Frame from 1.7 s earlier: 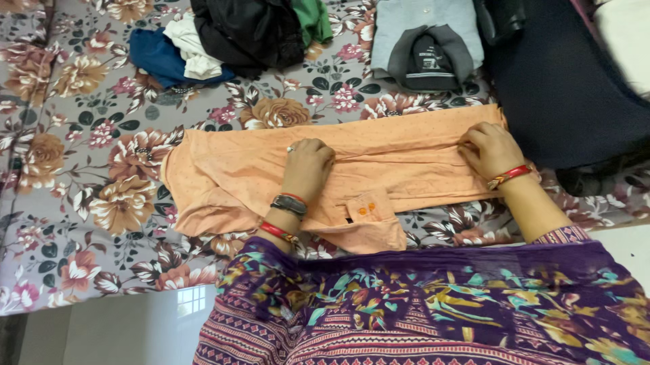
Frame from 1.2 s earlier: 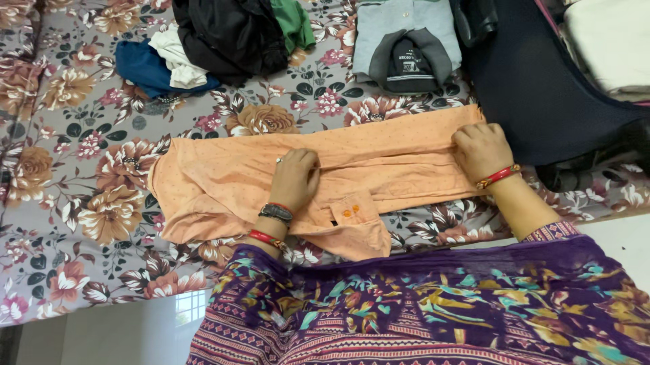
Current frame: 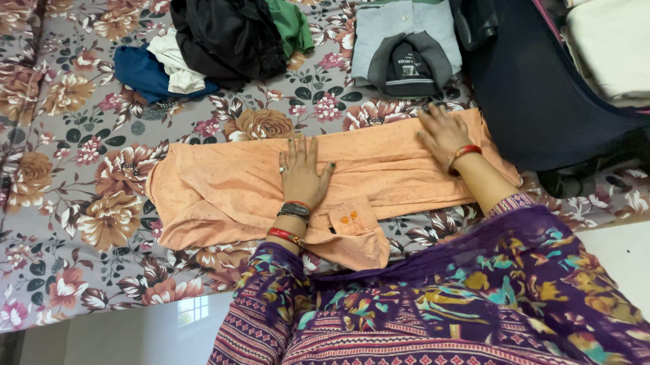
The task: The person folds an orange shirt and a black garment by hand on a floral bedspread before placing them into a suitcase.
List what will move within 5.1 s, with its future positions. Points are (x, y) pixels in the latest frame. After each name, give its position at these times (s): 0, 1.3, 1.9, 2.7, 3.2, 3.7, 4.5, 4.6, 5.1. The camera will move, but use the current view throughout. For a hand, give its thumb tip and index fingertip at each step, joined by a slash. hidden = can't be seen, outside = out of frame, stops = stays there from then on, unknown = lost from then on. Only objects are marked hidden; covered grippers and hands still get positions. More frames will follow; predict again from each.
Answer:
orange button-up shirt: (337, 180) (326, 181) (316, 181) stops
left hand: (332, 164)/(312, 137) (242, 143)/(236, 135) (212, 155)/(218, 168) (204, 144)/(201, 147) (199, 143)/(194, 143) (275, 152)/(247, 132) (181, 142)/(171, 132) (184, 143)/(182, 133) (179, 145)/(173, 133)
right hand: (419, 135)/(421, 111) (385, 227)/(350, 218) (428, 178)/(427, 175) (437, 140)/(449, 135) (440, 120)/(443, 114) (403, 159)/(412, 126) (436, 147)/(451, 118) (436, 148)/(452, 119) (450, 144)/(465, 116)

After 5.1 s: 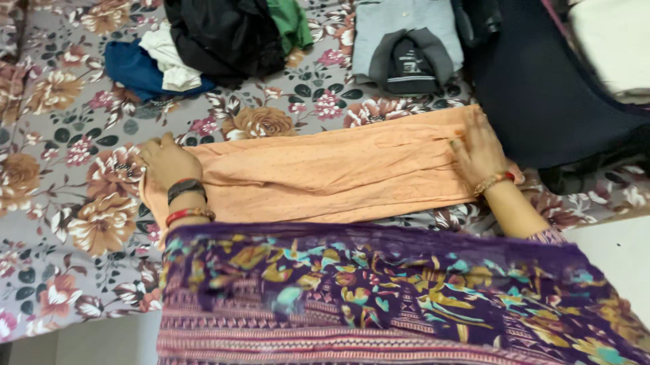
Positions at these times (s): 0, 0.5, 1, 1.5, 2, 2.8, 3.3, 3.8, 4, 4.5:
orange button-up shirt: (325, 174) (325, 174) (329, 180) (323, 178) (294, 185) (278, 188) stops
left hand: (177, 147)/(171, 135) (367, 166)/(344, 137) (384, 164)/(365, 135) (383, 164)/(366, 136) (308, 150)/(328, 142) (322, 162)/(301, 142) (334, 158)/(332, 155) (347, 173)/(343, 150) (346, 182)/(347, 160) (333, 180)/(323, 179)
right hand: (454, 141)/(468, 113) (484, 171)/(514, 155) (478, 150)/(482, 137) (458, 137)/(475, 127) (344, 194)/(341, 179) (390, 188)/(386, 159) (370, 170)/(369, 159) (362, 176)/(364, 166) (369, 180)/(368, 173) (363, 160)/(358, 151)

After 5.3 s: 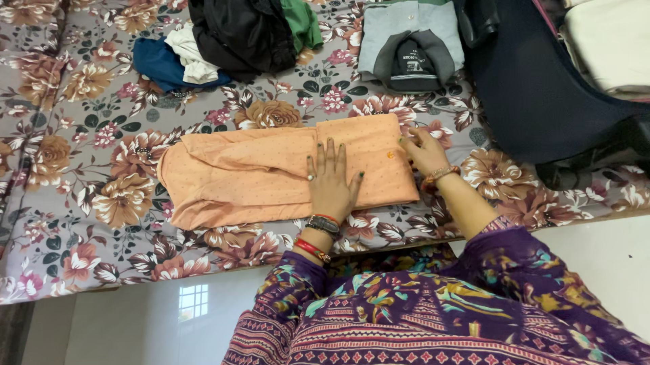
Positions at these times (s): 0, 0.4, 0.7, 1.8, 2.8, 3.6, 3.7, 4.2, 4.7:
orange button-up shirt: (288, 172) (288, 172) (289, 171) (362, 154) (370, 154) (312, 142) (309, 152) (306, 159) (306, 159)
left hand: (360, 174)/(341, 145) (354, 171)/(335, 146) (354, 167)/(336, 142) (287, 176)/(279, 170) (365, 174)/(352, 142) (253, 151)/(274, 141) (255, 154)/(271, 146) (277, 169)/(252, 148) (302, 151)/(274, 134)
right hand: (400, 140)/(404, 133) (385, 152)/(384, 145) (388, 150)/(386, 139) (404, 147)/(414, 128) (489, 160)/(499, 157) (301, 171)/(299, 159) (286, 189)/(281, 173) (333, 170)/(332, 135) (349, 138)/(363, 114)

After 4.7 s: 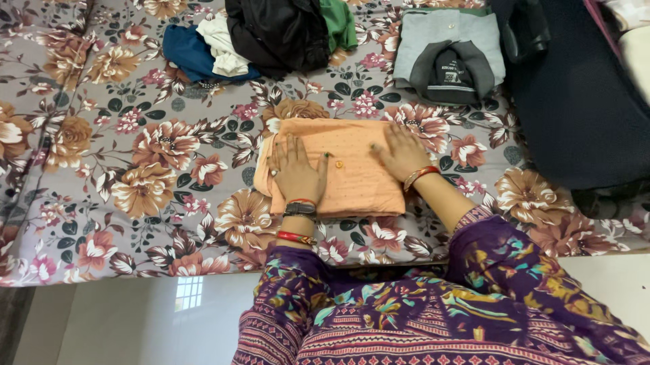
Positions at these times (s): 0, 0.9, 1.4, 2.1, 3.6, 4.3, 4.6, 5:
orange button-up shirt: (335, 167) (335, 167) (335, 167) (335, 167) (335, 167) (321, 168) (314, 116) (398, 166)
left hand: (325, 157)/(297, 137) (343, 165)/(332, 140) (312, 162)/(288, 147) (315, 138)/(316, 123) (309, 174)/(279, 146) (290, 203)/(280, 200) (276, 144)/(263, 137) (387, 220)/(386, 202)
right hand: (373, 148)/(387, 124) (352, 185)/(354, 151) (355, 186)/(363, 149) (379, 177)/(400, 143) (376, 136)/(380, 125) (301, 135)/(307, 124) (328, 56)/(328, 52) (463, 152)/(454, 135)

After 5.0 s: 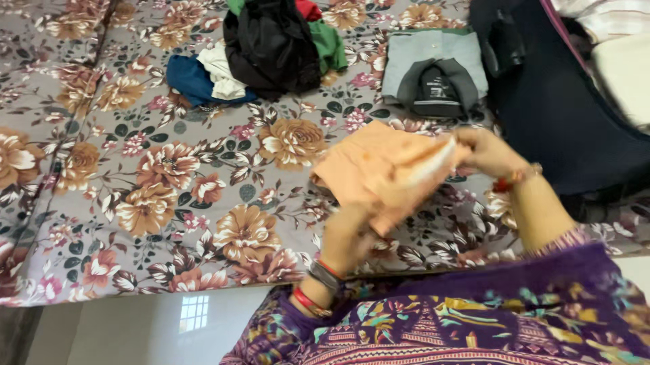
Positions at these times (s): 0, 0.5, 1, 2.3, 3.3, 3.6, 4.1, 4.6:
orange button-up shirt: (384, 174) (398, 192) (400, 192) (405, 175) (405, 175) (405, 175) (405, 175) (402, 184)
left hand: (376, 226)/(375, 209) (398, 248)/(393, 232) (318, 178)/(319, 170) (378, 171)/(358, 141) (420, 195)/(404, 159) (378, 170)/(365, 143) (367, 172)/(350, 143) (371, 214)/(356, 197)
right hand: (450, 159)/(440, 144) (471, 181)/(459, 177) (454, 187)/(450, 163) (405, 140)/(409, 120) (457, 168)/(467, 141) (397, 212)/(396, 178) (396, 245)/(389, 210) (444, 174)/(452, 164)

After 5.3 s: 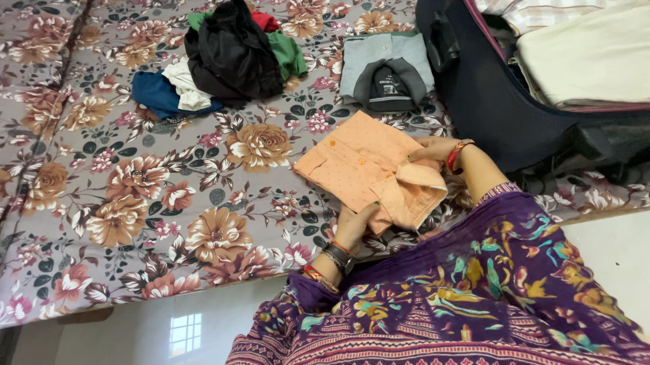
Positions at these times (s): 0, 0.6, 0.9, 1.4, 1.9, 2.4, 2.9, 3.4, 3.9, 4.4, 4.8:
orange button-up shirt: (370, 170) (380, 77) (380, 36) (377, 78) (384, 93) (383, 115) (368, 154) (373, 164) (373, 169) (377, 135) (440, 47)
folded grey polo and green shirt stack: (386, 71) (386, 71) (386, 71) (386, 71) (386, 71) (386, 71) (386, 71) (380, 101) (383, 107) hidden hidden
left hand: (375, 204)/(367, 190) (337, 84)/(348, 79) (342, 68)/(343, 64) (346, 105)/(328, 100) (357, 103)/(356, 112) (352, 113)/(348, 121) (364, 142)/(355, 116) (349, 145)/(327, 135) (350, 170)/(350, 168) (342, 122)/(346, 122) (398, 32)/(404, 27)
right hand: (410, 158)/(401, 151) (424, 55)/(415, 50) (418, 40)/(426, 24) (414, 101)/(428, 87) (425, 108)/(426, 119) (418, 129)/(411, 132) (373, 158)/(383, 134) (412, 165)/(428, 158) (400, 167)/(400, 165) (413, 132)/(414, 126) (484, 57)/(490, 51)

